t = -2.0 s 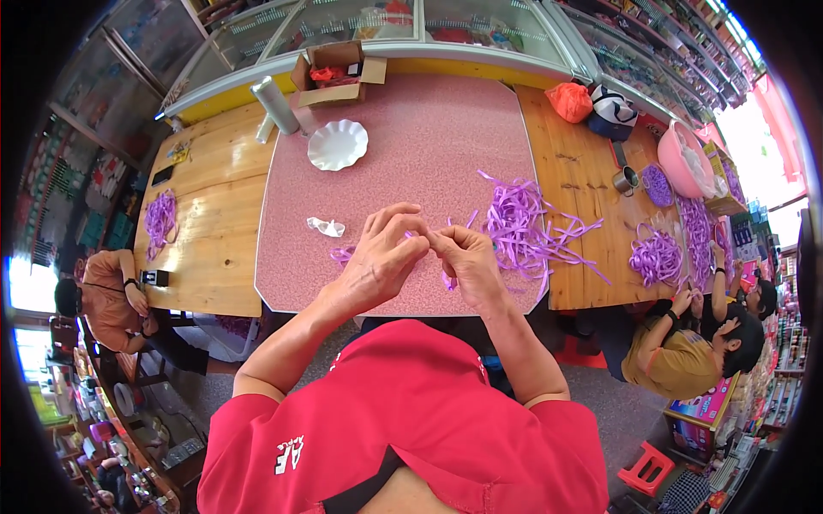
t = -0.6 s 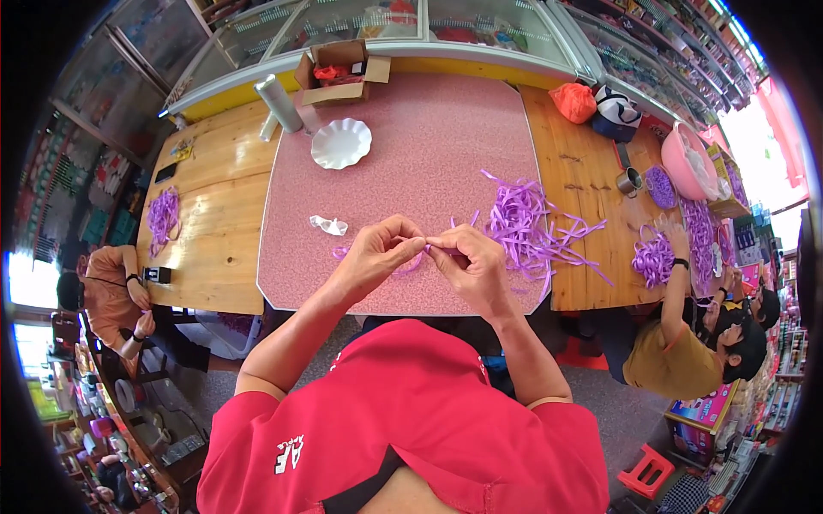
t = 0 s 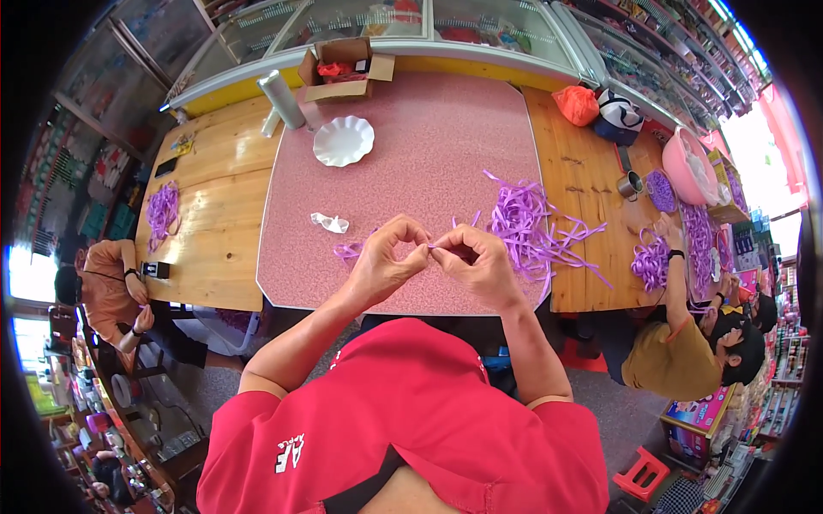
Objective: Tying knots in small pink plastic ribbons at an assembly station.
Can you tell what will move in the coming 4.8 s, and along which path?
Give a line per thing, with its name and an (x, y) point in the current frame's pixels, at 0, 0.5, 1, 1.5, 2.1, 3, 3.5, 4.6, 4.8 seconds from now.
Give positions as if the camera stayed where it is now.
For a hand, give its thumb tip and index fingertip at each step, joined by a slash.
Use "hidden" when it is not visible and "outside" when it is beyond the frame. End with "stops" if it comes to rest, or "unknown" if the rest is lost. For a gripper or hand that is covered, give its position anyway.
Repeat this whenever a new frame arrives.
thin pink-purple ribbon: (430, 245) (435, 241) (436, 235) (434, 234) (437, 238) (441, 240) (445, 250) (444, 256) (442, 257)
left hand: (428, 246)/(422, 242) (433, 249)/(427, 242) (428, 241)/(424, 232) (430, 243)/(424, 231) (428, 244)/(423, 234) (433, 239)/(433, 245) (436, 246)/(435, 252) stops
right hand: (436, 253)/(438, 251) (446, 242)/(440, 244) (447, 234)/(439, 238) (447, 233)/(438, 236) (447, 243)/(444, 236) (453, 249)/(451, 241) (460, 257)/(454, 249) (454, 265)/(451, 251) (453, 265)/(448, 253)

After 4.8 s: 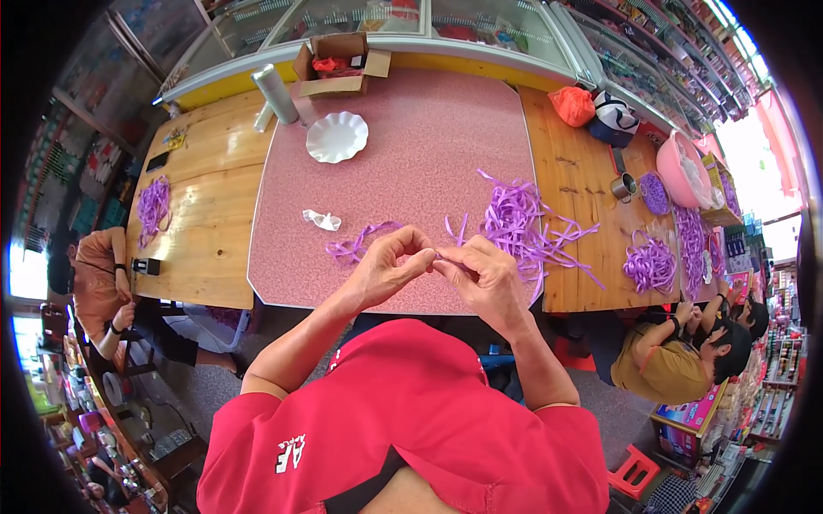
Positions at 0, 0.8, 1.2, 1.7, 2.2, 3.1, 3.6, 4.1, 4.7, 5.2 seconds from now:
thin pink-purple ribbon: (437, 257) (438, 250) (428, 271) (432, 262) (437, 264) (452, 253) (413, 230) (415, 233) (429, 229) (432, 231)
left hand: (432, 253)/(430, 256) (432, 258)/(432, 239) (420, 274)/(413, 270) (421, 249)/(414, 280) (429, 265)/(427, 277) (335, 246)/(335, 249) (409, 231)/(408, 237) (411, 227)/(409, 239) (420, 238)/(423, 226) (425, 238)/(427, 228)
right hand: (448, 266)/(443, 253) (446, 252)/(443, 248) (439, 268)/(444, 270) (444, 262)/(446, 265) (448, 259)/(451, 266) (572, 227)/(571, 228) (414, 241)/(412, 227) (422, 240)/(422, 229) (433, 236)/(434, 231) (437, 235)/(438, 231)

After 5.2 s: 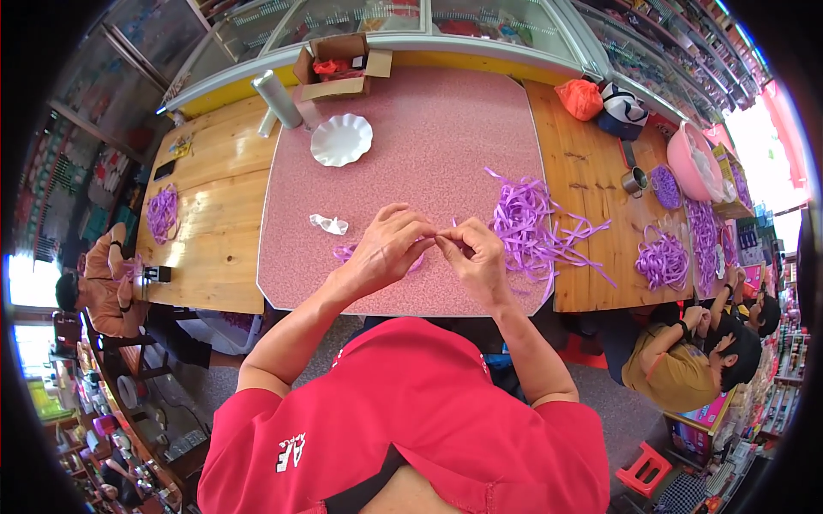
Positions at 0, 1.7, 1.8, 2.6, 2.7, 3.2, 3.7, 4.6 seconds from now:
left hand: (429, 243)/(430, 234) (421, 226)/(421, 226) (433, 238)/(429, 229) (424, 239)/(425, 235) (421, 239)/(418, 233) (419, 236)/(419, 235) (420, 233)/(421, 231) (423, 243)/(416, 235)

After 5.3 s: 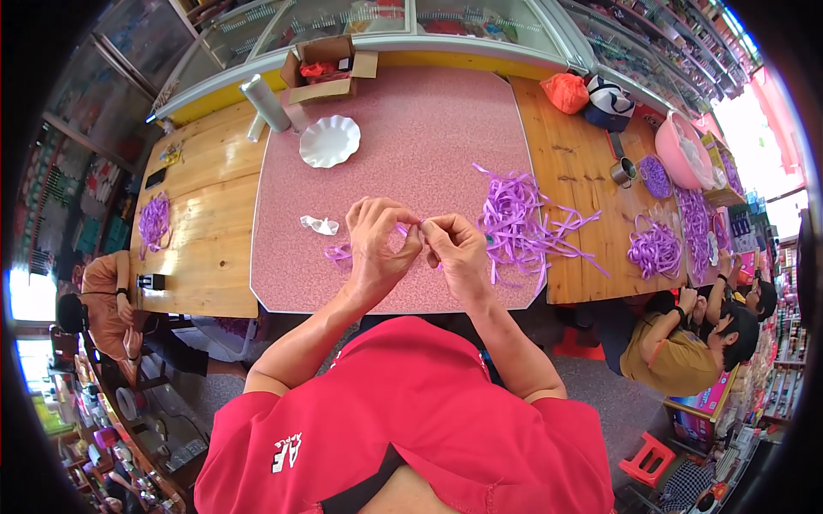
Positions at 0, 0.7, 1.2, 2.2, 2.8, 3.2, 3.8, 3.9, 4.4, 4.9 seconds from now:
left hand: (412, 227)/(409, 220) (411, 229)/(408, 225) (416, 231)/(412, 225) (417, 226)/(411, 219) (422, 224)/(416, 219) (421, 226)/(416, 220) (425, 232)/(426, 234) (421, 228)/(423, 233) (421, 232)/(422, 236) (405, 229)/(409, 238)
right hand: (428, 224)/(424, 228) (427, 228)/(423, 233) (436, 219)/(431, 223) (438, 220)/(430, 221) (439, 219)/(430, 218) (445, 216)/(438, 218) (445, 219)/(439, 222) (444, 222)/(437, 225) (430, 235)/(426, 238) (447, 234)/(445, 230)

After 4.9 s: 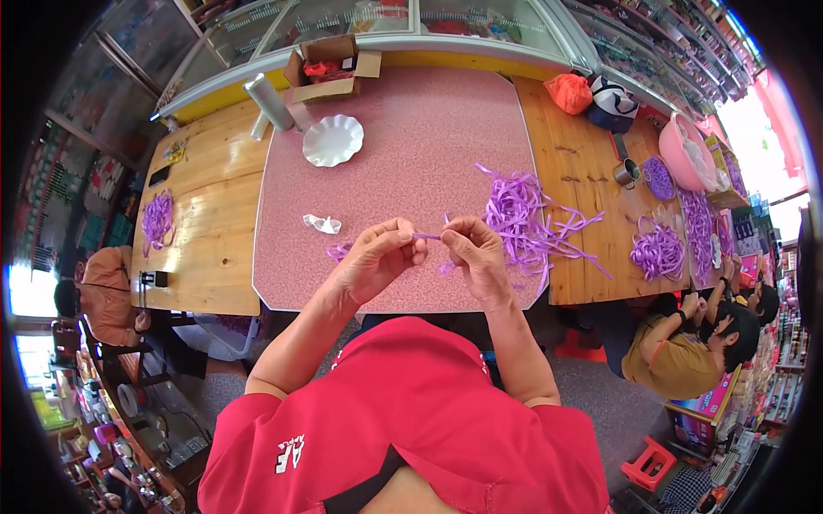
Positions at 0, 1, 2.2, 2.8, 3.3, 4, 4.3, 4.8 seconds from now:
left hand: (406, 228)/(411, 238) (427, 250)/(426, 244) (425, 244)/(422, 238) (420, 240)/(421, 232) (420, 244)/(415, 238) (429, 235)/(430, 243) (435, 237)/(436, 244) (434, 238)/(431, 232)
right hand: (448, 234)/(446, 230) (435, 231)/(429, 242) (444, 236)/(440, 241) (429, 247)/(428, 245) (432, 243)/(433, 244) (440, 242)/(438, 248) (448, 235)/(442, 249) (444, 228)/(440, 237)

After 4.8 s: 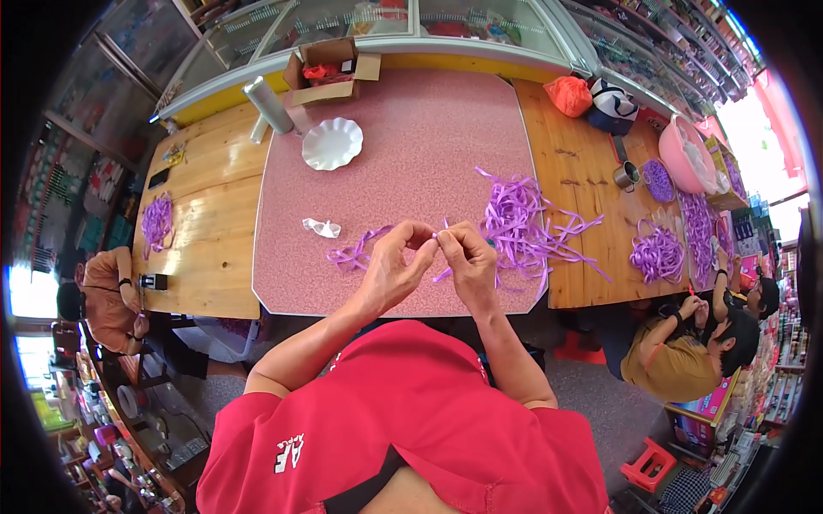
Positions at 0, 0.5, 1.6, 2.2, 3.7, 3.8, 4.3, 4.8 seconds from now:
thin pink-purple ribbon: (436, 238) (439, 238) (444, 238) (445, 244) (439, 260) (441, 261) (429, 279) (446, 301)
left hand: (434, 244)/(431, 237) (427, 239)/(427, 232) (432, 239)/(432, 237) (438, 247)/(440, 246) (434, 262)/(431, 258) (431, 262)/(429, 257) (422, 285)/(417, 280) (368, 282)/(362, 289)
right hand: (444, 233)/(439, 242) (451, 230)/(441, 237) (452, 241)/(446, 242) (456, 248)/(454, 245) (449, 261)/(446, 260) (451, 263)/(449, 262) (436, 276)/(441, 277) (436, 268)/(432, 264)

